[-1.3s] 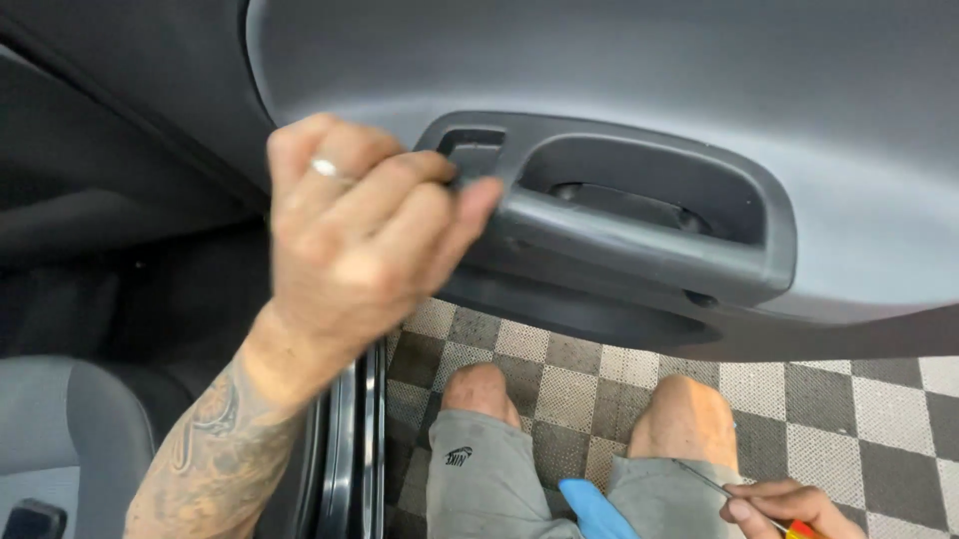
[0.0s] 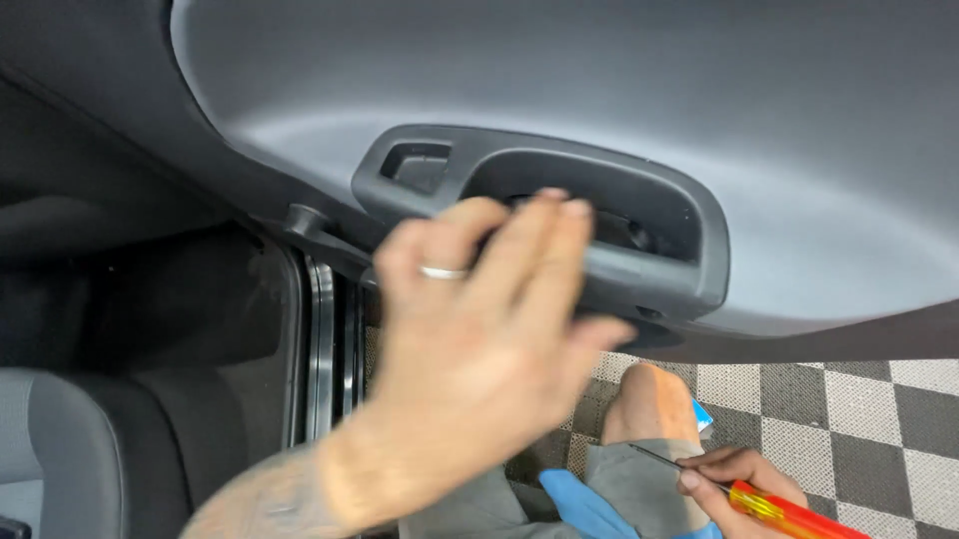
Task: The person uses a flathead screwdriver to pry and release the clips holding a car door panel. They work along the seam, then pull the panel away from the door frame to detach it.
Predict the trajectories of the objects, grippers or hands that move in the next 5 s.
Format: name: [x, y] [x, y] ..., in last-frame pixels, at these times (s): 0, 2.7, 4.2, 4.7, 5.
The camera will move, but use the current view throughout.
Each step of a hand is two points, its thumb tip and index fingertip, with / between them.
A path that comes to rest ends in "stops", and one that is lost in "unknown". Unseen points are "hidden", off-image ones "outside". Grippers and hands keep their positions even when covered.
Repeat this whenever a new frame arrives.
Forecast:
left hand: [629, 310]/[571, 206] [319, 170]/[291, 223] [424, 292]/[467, 188] [412, 249]/[382, 188] [431, 242]/[412, 170]

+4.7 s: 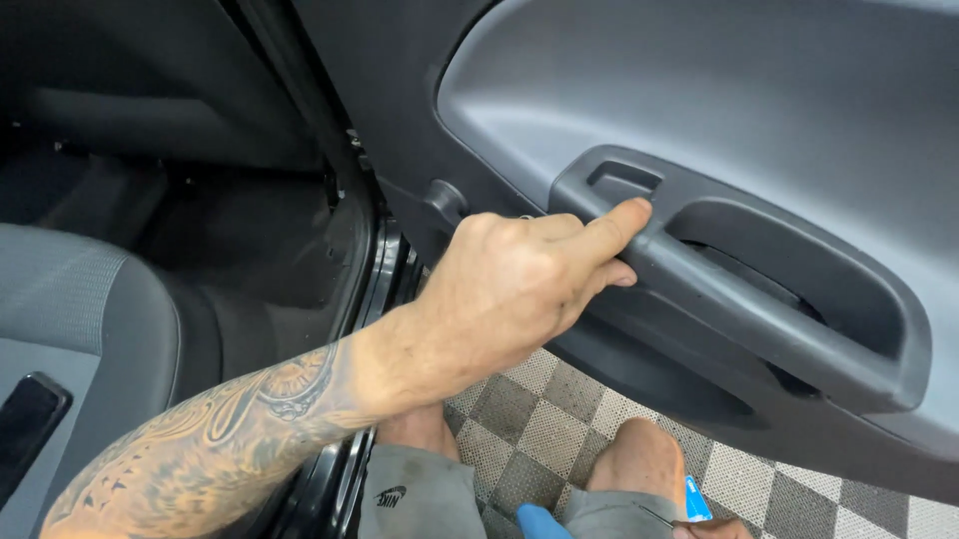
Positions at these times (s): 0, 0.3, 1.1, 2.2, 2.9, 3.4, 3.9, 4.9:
left hand: [634, 270]/[641, 208] [645, 269]/[662, 200] outside/[808, 520] [719, 326]/[572, 199] [495, 218]/[424, 150] [511, 296]/[448, 181] unknown

